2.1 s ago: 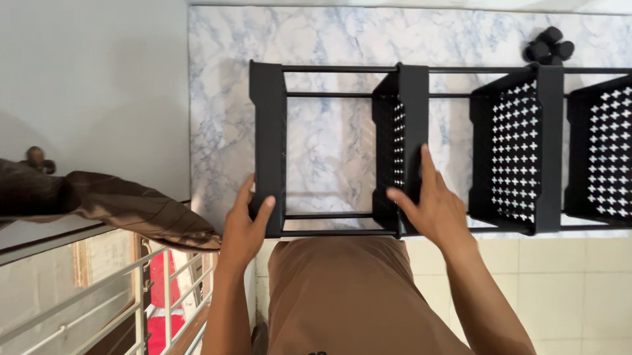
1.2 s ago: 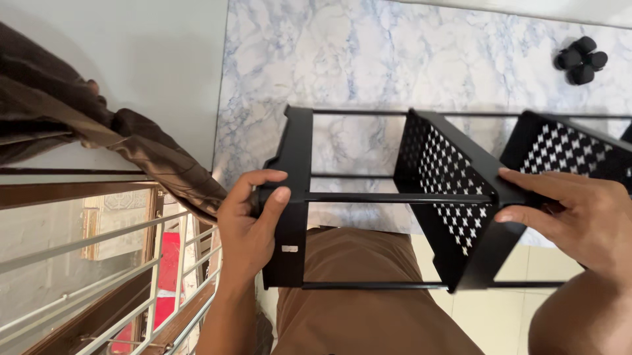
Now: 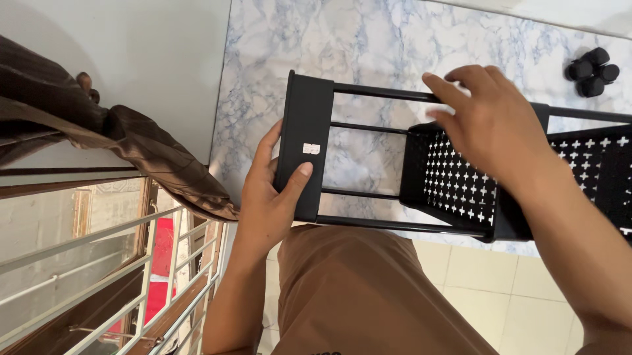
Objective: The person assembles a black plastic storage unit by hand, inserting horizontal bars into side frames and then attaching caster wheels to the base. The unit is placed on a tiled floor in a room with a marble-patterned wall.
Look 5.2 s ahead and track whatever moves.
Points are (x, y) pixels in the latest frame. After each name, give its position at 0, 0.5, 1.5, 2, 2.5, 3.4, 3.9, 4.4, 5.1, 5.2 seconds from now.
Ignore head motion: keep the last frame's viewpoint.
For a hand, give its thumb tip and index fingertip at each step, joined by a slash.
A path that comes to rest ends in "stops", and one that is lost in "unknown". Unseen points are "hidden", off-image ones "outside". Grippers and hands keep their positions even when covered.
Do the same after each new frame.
black plastic tiered storage rack: (469, 177) (471, 170) (474, 198) (479, 213) (466, 202) (462, 190) (463, 188) (479, 199) (497, 182) (496, 176)
left hand: (308, 164)/(285, 119) (306, 165)/(287, 126) (315, 150)/(312, 146) (315, 169)/(321, 171) (327, 169)/(340, 174) (343, 167)/(356, 170) (347, 169)/(360, 169) (327, 168)/(308, 121) (320, 186)/(298, 137) (322, 179)/(300, 132)
right hand: (434, 111)/(430, 78) (350, 233)/(345, 215) (361, 293)/(354, 262) (396, 222)/(389, 197) (396, 229)/(389, 208) (397, 229)/(397, 209) (396, 228)/(397, 209) (405, 193)/(405, 180) (416, 171)/(412, 130) (396, 219)/(391, 179)

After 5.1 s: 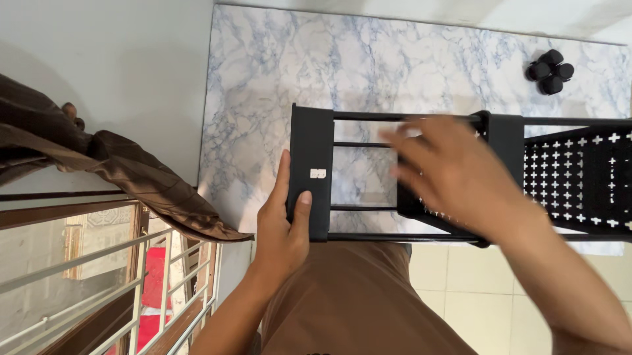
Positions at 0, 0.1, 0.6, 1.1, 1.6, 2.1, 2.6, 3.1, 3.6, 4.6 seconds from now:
black plastic tiered storage rack: (469, 177) (468, 171) (460, 169) (448, 166) (443, 163) (439, 163) (447, 159) (447, 169) (443, 167) (455, 200)
left hand: (306, 195)/(282, 151) (307, 188)/(283, 146) (311, 198)/(291, 154) (283, 183)/(267, 145) (285, 183)/(270, 143) (287, 183)/(271, 143) (291, 194)/(273, 154) (287, 187)/(264, 142) (300, 193)/(287, 152) (309, 236)/(294, 195)
right hand: (394, 174)/(386, 135) (379, 220)/(372, 183) (410, 241)/(417, 220) (404, 239)/(410, 214) (413, 232)/(428, 221) (411, 233)/(430, 225) (410, 232)/(428, 215) (335, 239)/(340, 220) (328, 240)/(338, 230) (408, 189)/(415, 148)

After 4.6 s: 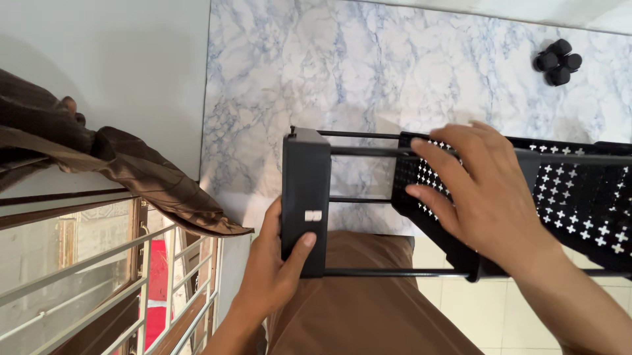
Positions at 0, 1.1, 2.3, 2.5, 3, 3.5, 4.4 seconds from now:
black plastic tiered storage rack: (462, 202) (449, 188) (455, 195) (459, 198) (458, 195) (468, 197) (466, 194)
left hand: (309, 236)/(293, 193) (312, 169)/(322, 147) (291, 197)/(327, 179) (295, 197)/(330, 181) (293, 195)/(322, 180) (296, 185)/(319, 176) (299, 191)/(325, 183)
right hand: (413, 190)/(422, 147) (419, 208)/(436, 199) (405, 217)/(419, 190) (354, 230)/(357, 197) (334, 218)/(346, 205) (377, 212)/(396, 200) (376, 221)/(387, 195)

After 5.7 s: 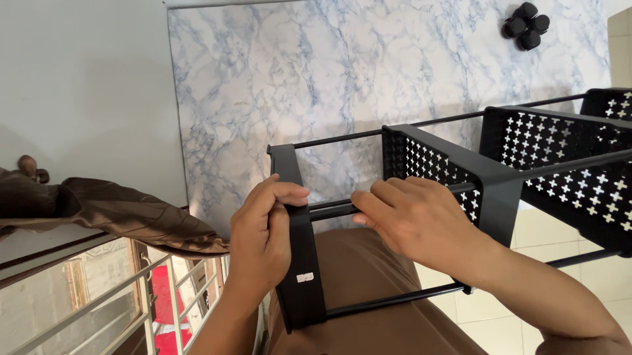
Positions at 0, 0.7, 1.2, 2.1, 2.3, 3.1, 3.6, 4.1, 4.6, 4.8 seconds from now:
right hand: (355, 219)/(365, 203) (394, 211)/(420, 203) (320, 233)/(326, 213) (355, 226)/(364, 215) (352, 226)/(364, 213) (404, 214)/(414, 202) (321, 230)/(326, 215) (329, 229)/(342, 217) (345, 225)/(360, 216) (371, 229)/(378, 206)

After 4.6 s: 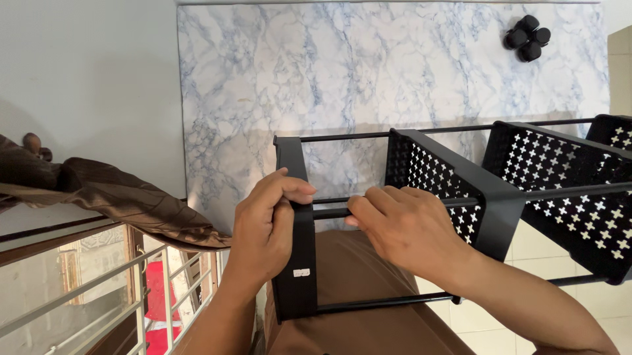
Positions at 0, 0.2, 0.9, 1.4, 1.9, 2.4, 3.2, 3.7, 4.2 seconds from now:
black plastic tiered storage rack: (450, 199) (451, 199) (456, 204) (450, 200) (445, 199) (451, 201) (456, 204) (451, 182) (445, 172)
left hand: (280, 200)/(306, 190) (283, 200)/(309, 191) (309, 193)/(318, 184) (302, 194)/(309, 195) (302, 195)/(309, 195) (303, 194)/(311, 194) (306, 187)/(314, 191) (301, 216)/(262, 173) (292, 200)/(264, 162)
right hand: (347, 220)/(362, 212) (373, 225)/(381, 203) (401, 221)/(413, 205) (316, 230)/(326, 214) (334, 235)/(334, 212) (348, 227)/(360, 214) (413, 212)/(422, 198) (405, 128)/(412, 125) (423, 158)/(430, 124)

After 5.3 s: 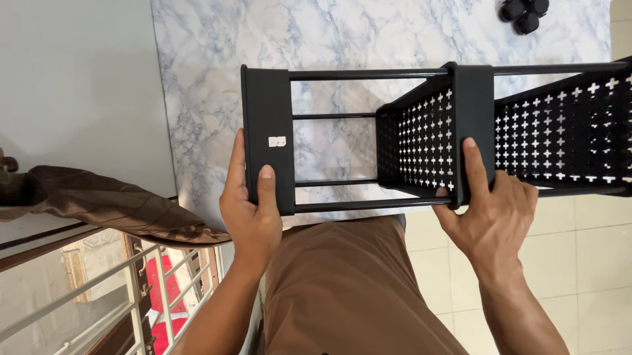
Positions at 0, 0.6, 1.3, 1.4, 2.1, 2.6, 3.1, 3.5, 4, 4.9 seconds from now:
left hand: (267, 167)/(241, 131) (269, 165)/(242, 130) (266, 172)/(240, 133) (270, 174)/(245, 138) (261, 181)/(235, 146) (262, 181)/(238, 144) (267, 182)/(242, 148) (263, 182)/(240, 148) (260, 182)/(234, 147) (260, 182)/(234, 149)
right hand: (443, 185)/(471, 142) (449, 182)/(476, 144) (420, 204)/(469, 145) (390, 215)/(428, 165) (299, 225)/(307, 211) (337, 213)/(346, 206) (385, 210)/(391, 187) (379, 211)/(387, 193) (299, 232)/(304, 210) (326, 218)/(332, 207)

